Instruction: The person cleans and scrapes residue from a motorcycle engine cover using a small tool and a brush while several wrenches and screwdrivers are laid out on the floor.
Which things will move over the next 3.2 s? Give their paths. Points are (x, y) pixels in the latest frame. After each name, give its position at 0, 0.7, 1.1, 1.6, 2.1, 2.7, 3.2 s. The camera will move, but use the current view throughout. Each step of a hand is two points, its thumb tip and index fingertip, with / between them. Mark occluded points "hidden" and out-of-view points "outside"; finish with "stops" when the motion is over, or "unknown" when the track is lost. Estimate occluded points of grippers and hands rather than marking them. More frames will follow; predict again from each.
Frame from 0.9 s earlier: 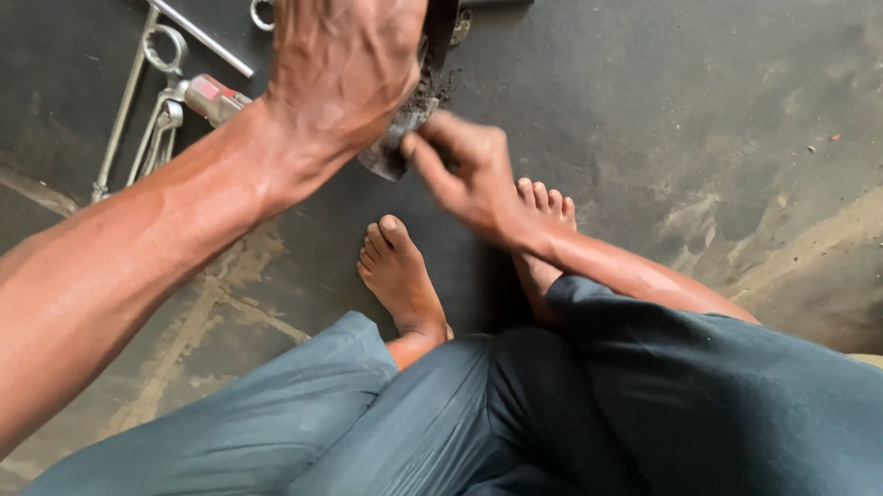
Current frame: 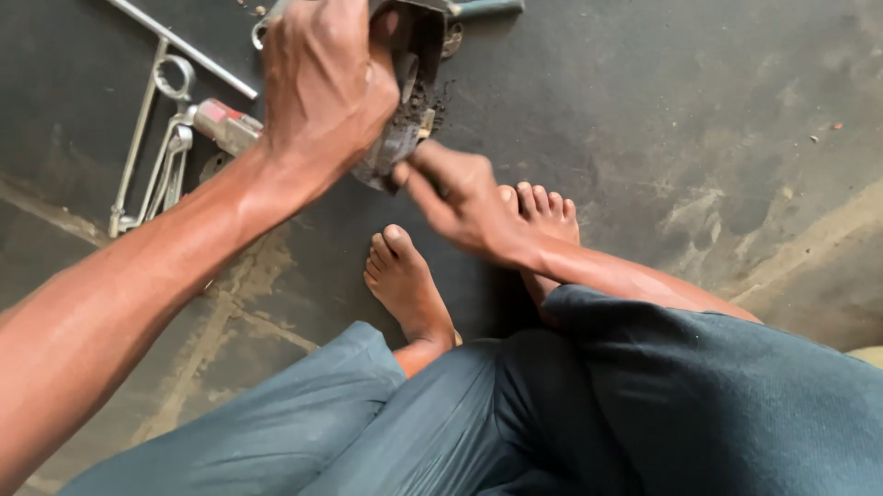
dark metal engine cover: (400, 88) (396, 91) (393, 89) (397, 86) (398, 84) (388, 83) (378, 75)
small green-handled scraping tool: (421, 175) (426, 142) (417, 186) (418, 190) (420, 187) (391, 201) (396, 162)
left hand: (349, 35)/(359, 28) (354, 29)/(358, 34) (345, 32)/(358, 32) (345, 32)/(359, 31) (344, 35)/(349, 38) (342, 17)/(347, 16) outside
right hand: (401, 165)/(408, 163) (408, 147)/(416, 147) (398, 173)/(403, 168) (395, 177)/(403, 172) (394, 178)/(398, 169) (376, 182)/(389, 180) (378, 163)/(388, 151)

